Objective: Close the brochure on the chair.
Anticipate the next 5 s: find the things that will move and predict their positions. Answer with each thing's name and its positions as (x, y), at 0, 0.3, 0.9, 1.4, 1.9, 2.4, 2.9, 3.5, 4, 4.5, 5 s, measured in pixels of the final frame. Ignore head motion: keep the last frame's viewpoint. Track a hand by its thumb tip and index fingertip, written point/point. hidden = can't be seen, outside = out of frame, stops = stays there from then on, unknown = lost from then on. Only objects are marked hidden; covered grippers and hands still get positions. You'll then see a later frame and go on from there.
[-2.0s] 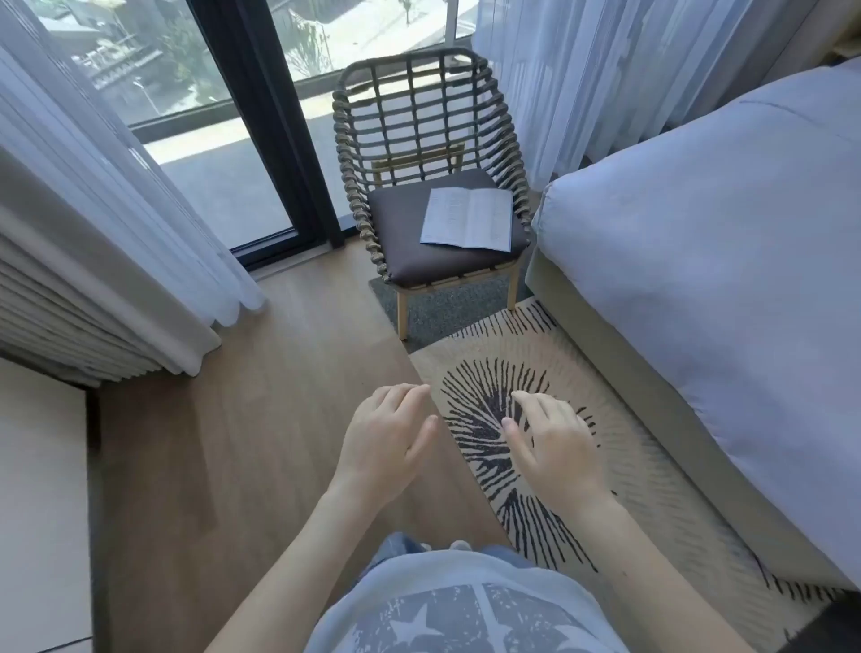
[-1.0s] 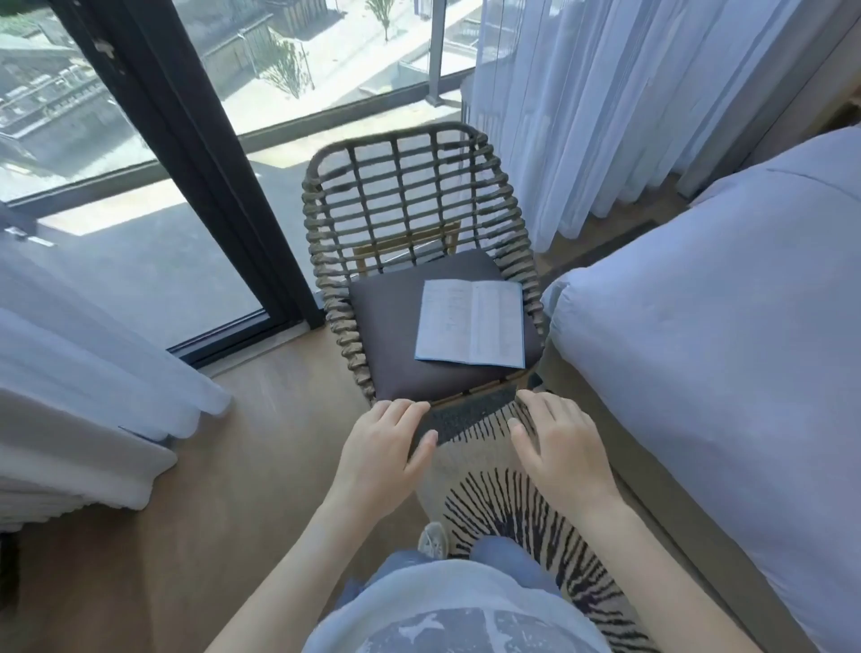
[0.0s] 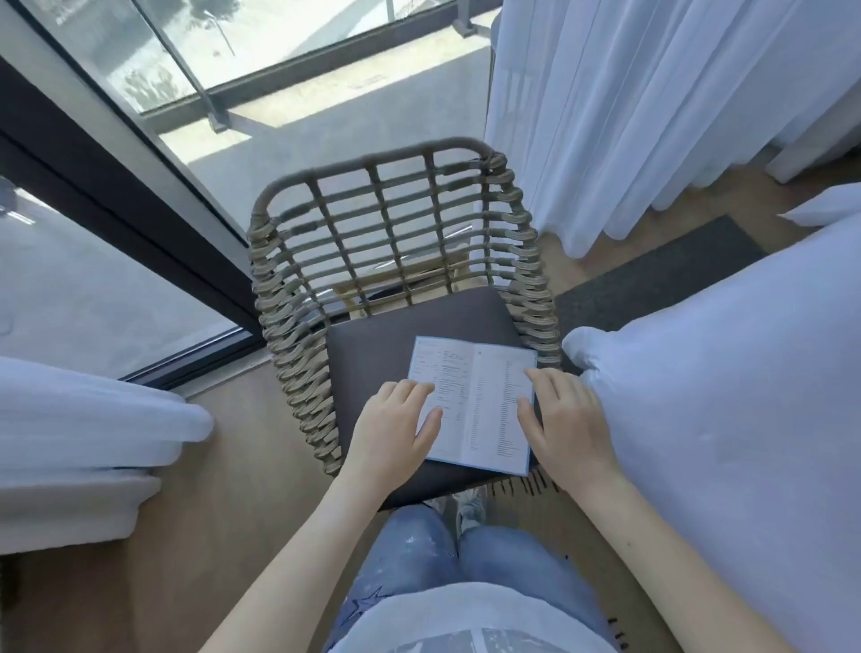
white brochure with blue border: (471, 403) (471, 403) (471, 403) (464, 402) (427, 390) (429, 391) (429, 389) (429, 393) (431, 389) (455, 384) (458, 379)
left hand: (433, 408)/(428, 390) (435, 381)/(432, 355) (446, 408)/(446, 383) (443, 409)/(441, 384) (413, 407)/(402, 386) (411, 407)/(401, 385) (396, 406)/(381, 386) (386, 412)/(375, 394) (402, 402)/(393, 379) (445, 390)/(441, 365) (477, 383)/(476, 354)
right hand: (530, 402)/(536, 379) (510, 376)/(515, 355) (488, 410)/(491, 387) (487, 407)/(489, 385) (453, 387)/(447, 368) (452, 390)/(448, 369) (461, 390)/(461, 366) (468, 404)/(475, 372) (466, 402)/(474, 371) (480, 393)/(485, 368) (507, 391)/(514, 369)

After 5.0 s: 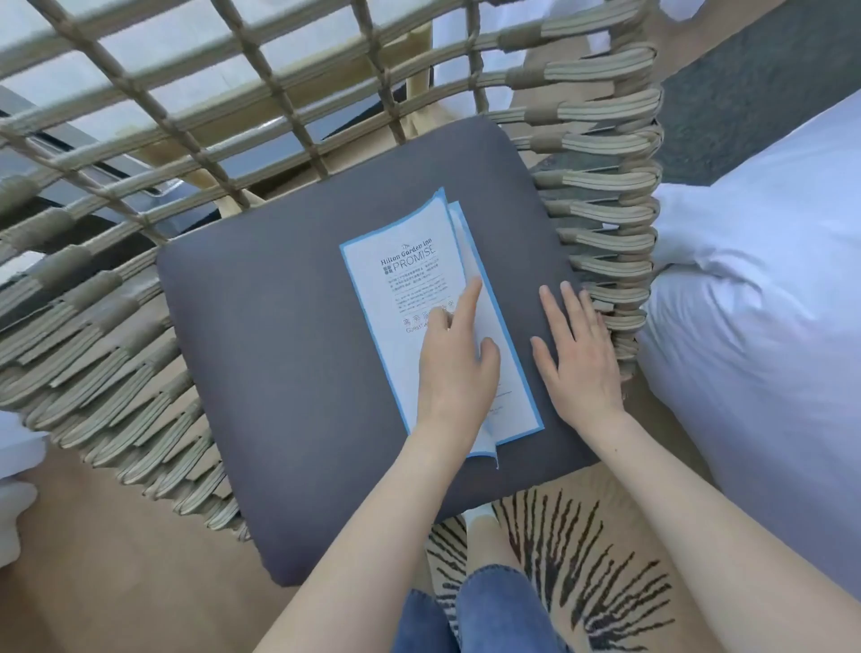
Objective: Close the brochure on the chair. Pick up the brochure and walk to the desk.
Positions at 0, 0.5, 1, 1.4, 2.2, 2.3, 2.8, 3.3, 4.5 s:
left hand: (481, 339)/(474, 277) (506, 332)/(469, 289) (459, 346)/(437, 298) (422, 371)/(389, 325) (392, 291)/(366, 243) (392, 269)/(367, 225) (405, 273)/(385, 234) (420, 345)/(393, 298) (399, 365)/(366, 318)
right hand: (538, 337)/(550, 290) (540, 336)/(550, 291) (521, 347)/(524, 294) (473, 351)/(470, 305) (451, 275)/(446, 224) (434, 255)/(427, 208) (419, 263)/(416, 219) (470, 329)/(472, 278) (482, 339)/(502, 281)

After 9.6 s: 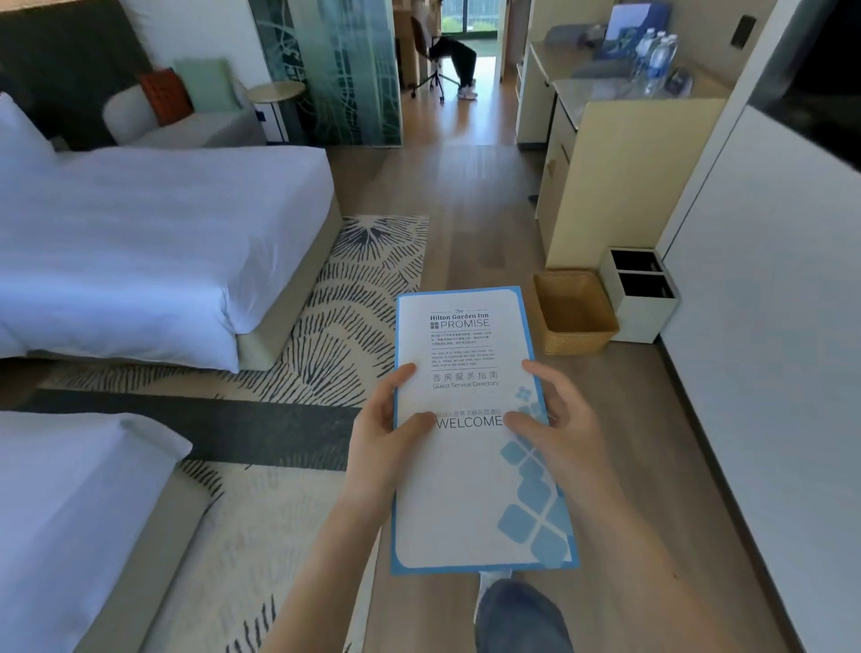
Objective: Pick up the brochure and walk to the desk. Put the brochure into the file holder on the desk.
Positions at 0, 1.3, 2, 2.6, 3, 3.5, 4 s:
white brochure with blue border: (474, 423) (453, 102) (478, 59) (493, 35) (517, 23) (544, 21) (566, 23)
left hand: (428, 419)/(418, 371) (439, 100)/(436, 86) (467, 56)/(465, 49) (485, 31)/(484, 27) (510, 18)/(512, 14) (539, 18)/(545, 13) (565, 23)/(573, 14)
right hand: (507, 420)/(520, 368) (464, 101)/(471, 88) (486, 60)/(491, 50) (500, 36)/(505, 26) (524, 25)/(530, 16) (548, 24)/(556, 15) (568, 24)/(576, 18)

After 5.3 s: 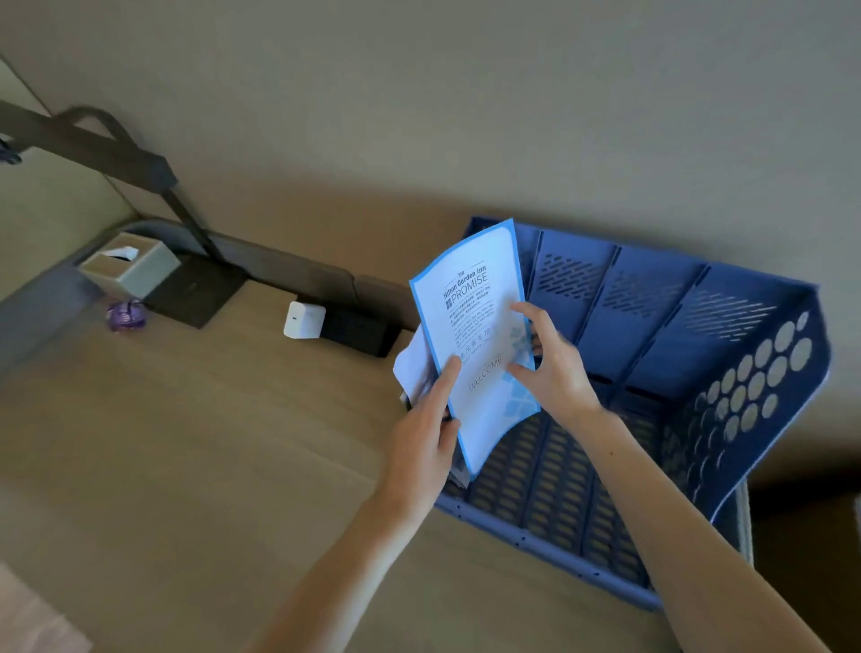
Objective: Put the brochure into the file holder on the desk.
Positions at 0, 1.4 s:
left hand: (451, 420)/(457, 358) (470, 427)/(462, 375)

